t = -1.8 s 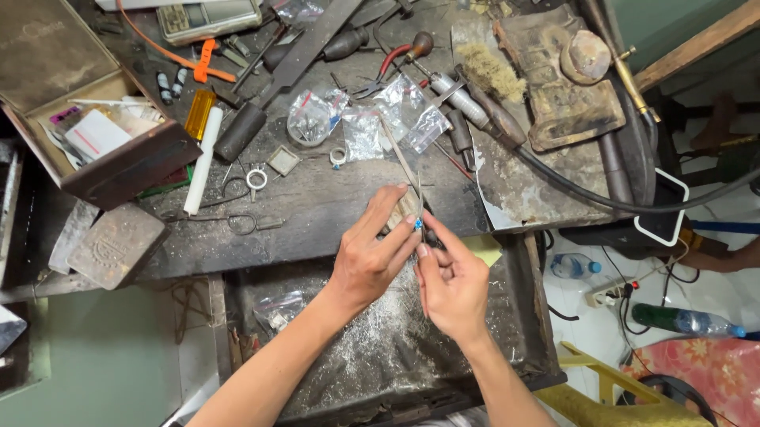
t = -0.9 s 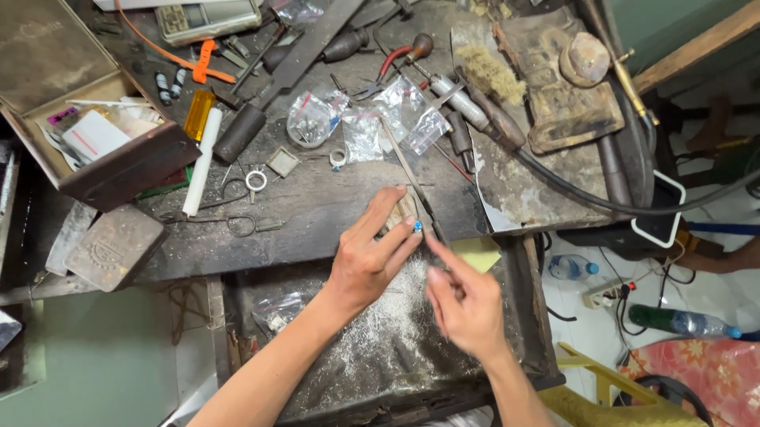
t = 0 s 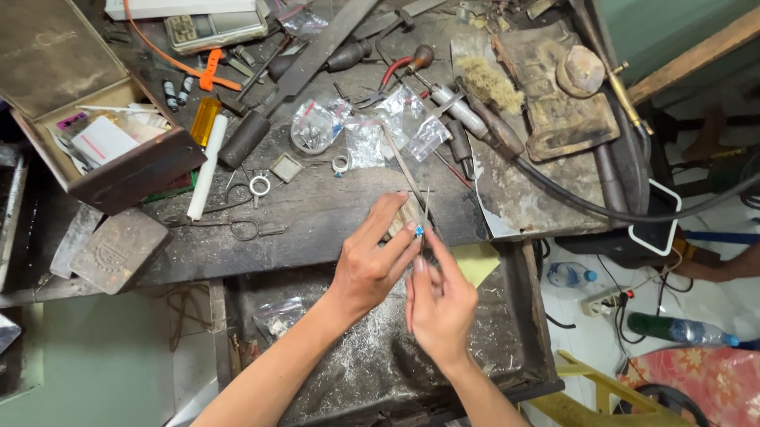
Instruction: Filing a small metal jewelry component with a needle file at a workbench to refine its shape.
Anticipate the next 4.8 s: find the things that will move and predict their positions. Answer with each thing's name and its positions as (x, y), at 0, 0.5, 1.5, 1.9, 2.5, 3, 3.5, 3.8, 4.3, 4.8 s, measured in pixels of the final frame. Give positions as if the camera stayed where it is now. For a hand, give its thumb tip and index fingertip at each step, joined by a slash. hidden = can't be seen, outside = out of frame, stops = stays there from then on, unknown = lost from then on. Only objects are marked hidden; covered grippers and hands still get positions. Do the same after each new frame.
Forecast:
silver ring with blue stone: (418, 230) (419, 229) (417, 227) (418, 226) (420, 227) (412, 204) (421, 203) stops
thin needle file: (424, 230) (419, 245) (420, 243) (423, 242) (425, 228) (458, 227) (434, 218) (432, 216) (431, 232) (428, 198)
left hand: (421, 237)/(411, 229) (421, 232)/(411, 231) (419, 229)/(414, 225) (421, 230)/(416, 227) (423, 233)/(417, 226) (424, 212)/(420, 195) (417, 211)/(431, 191) (418, 211)/(427, 198) (424, 207)/(429, 203) (423, 205)/(431, 198)
right hand: (416, 266)/(424, 233) (406, 280)/(420, 246) (420, 276)/(423, 240) (424, 281)/(424, 245) (432, 252)/(419, 220) (459, 262)/(453, 236) (444, 264)/(443, 230) (440, 264)/(441, 230) (429, 276)/(435, 245) (431, 240)/(432, 205)

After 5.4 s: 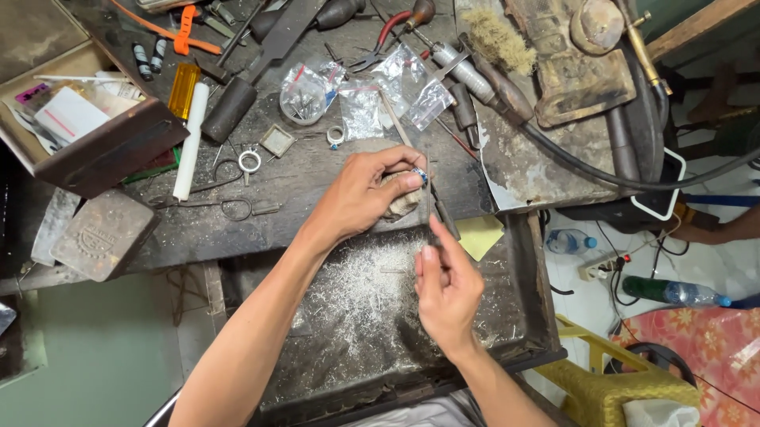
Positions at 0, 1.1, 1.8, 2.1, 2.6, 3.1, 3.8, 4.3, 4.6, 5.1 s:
thin needle file: (429, 205) (426, 178) (427, 167) (427, 173) (429, 166) (422, 210) (427, 179) (428, 198) (423, 166) (427, 185)
right hand: (429, 254)/(430, 221) (437, 216)/(429, 182) (424, 211)/(429, 174) (416, 226)/(428, 189) (414, 222)/(430, 185) (411, 258)/(423, 220) (428, 228)/(430, 193) (430, 247)/(433, 213) (432, 205)/(426, 172) (450, 225)/(439, 194)

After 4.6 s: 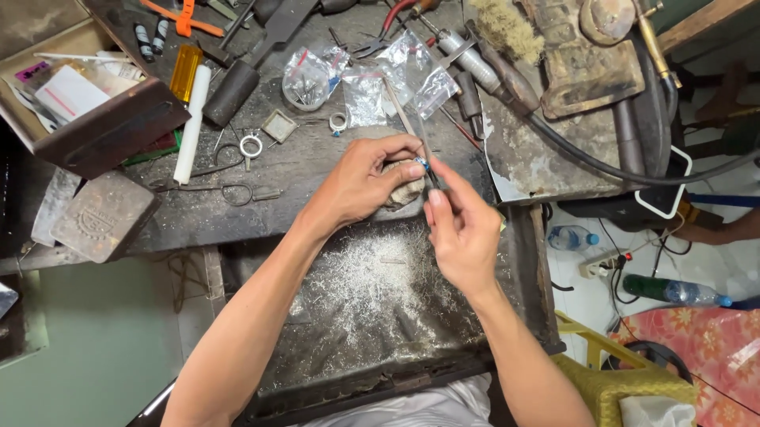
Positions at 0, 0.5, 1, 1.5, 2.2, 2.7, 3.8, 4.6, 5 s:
thin needle file: (426, 155) (430, 174) (434, 176) (425, 156) (432, 176) (429, 156) stops
right hand: (435, 195)/(429, 162) (452, 215)/(442, 184) (458, 214)/(444, 184) (438, 198)/(428, 164) (434, 227)/(435, 190) (424, 202)/(432, 164) (414, 214)/(430, 178) (422, 213)/(430, 177) (425, 203)/(433, 167)

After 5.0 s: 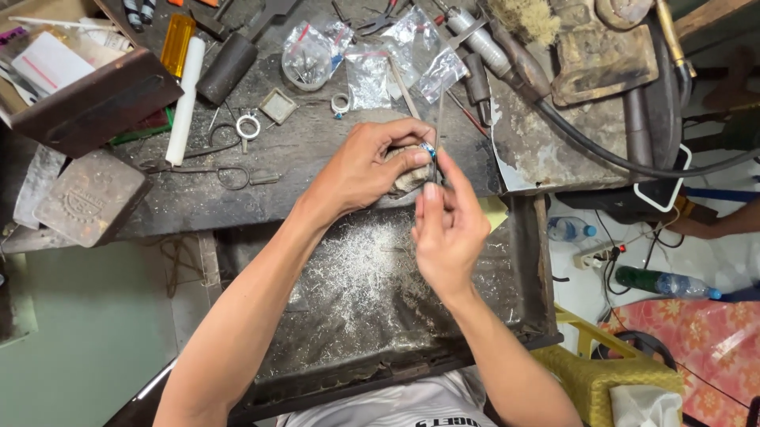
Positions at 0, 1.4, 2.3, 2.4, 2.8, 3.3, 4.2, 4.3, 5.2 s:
thin needle file: (437, 142) (435, 148) (434, 146) (437, 160) (436, 167) (435, 158) (433, 148) (436, 173) (436, 143)
right hand: (430, 191)/(440, 154) (430, 196)/(437, 158) (443, 191)/(439, 154) (444, 210)/(441, 175) (452, 208)/(443, 174) (458, 195)/(443, 165) (440, 196)/(437, 158) (439, 224)/(440, 187) (420, 197)/(437, 159)

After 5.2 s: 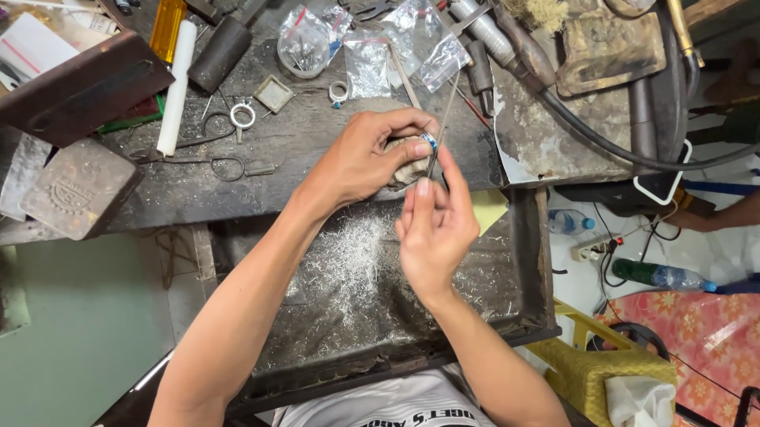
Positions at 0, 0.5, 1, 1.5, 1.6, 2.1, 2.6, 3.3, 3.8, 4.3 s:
thin needle file: (441, 133) (426, 170) (439, 137) (437, 162) (438, 171) (439, 141) (432, 139) (465, 122) (460, 116) (442, 125)
right hand: (423, 189)/(441, 149) (404, 216)/(427, 179) (426, 193)/(442, 153) (434, 213)/(440, 176) (433, 220)/(439, 185) (444, 184)/(441, 148) (458, 171)/(449, 136) (477, 162)/(473, 134) (463, 162)/(456, 138) (449, 177)/(433, 160)

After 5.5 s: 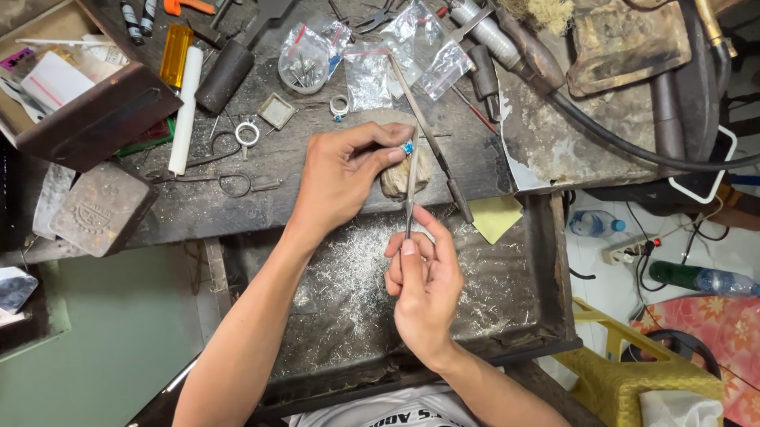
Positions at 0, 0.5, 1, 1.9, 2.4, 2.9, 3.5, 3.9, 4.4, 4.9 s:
thin needle file: (411, 186) (412, 172) (408, 176) (405, 164) (400, 184) (410, 161) (413, 163) (415, 178) (418, 169) (421, 181)
left hand: (402, 153)/(406, 142) (407, 149)/(414, 153) (406, 149)/(413, 153) (407, 148)/(408, 157) (407, 148)/(409, 156) (405, 150)/(407, 158) (403, 150)/(403, 160) stops
right hand: (408, 245)/(413, 212) (404, 235)/(415, 193) (393, 238)/(411, 194) (382, 224)/(406, 182) (382, 243)/(402, 200) (396, 220)/(411, 178) (406, 225)/(414, 184) (413, 238)/(416, 200) (426, 221)/(421, 186) (434, 233)/(425, 200)

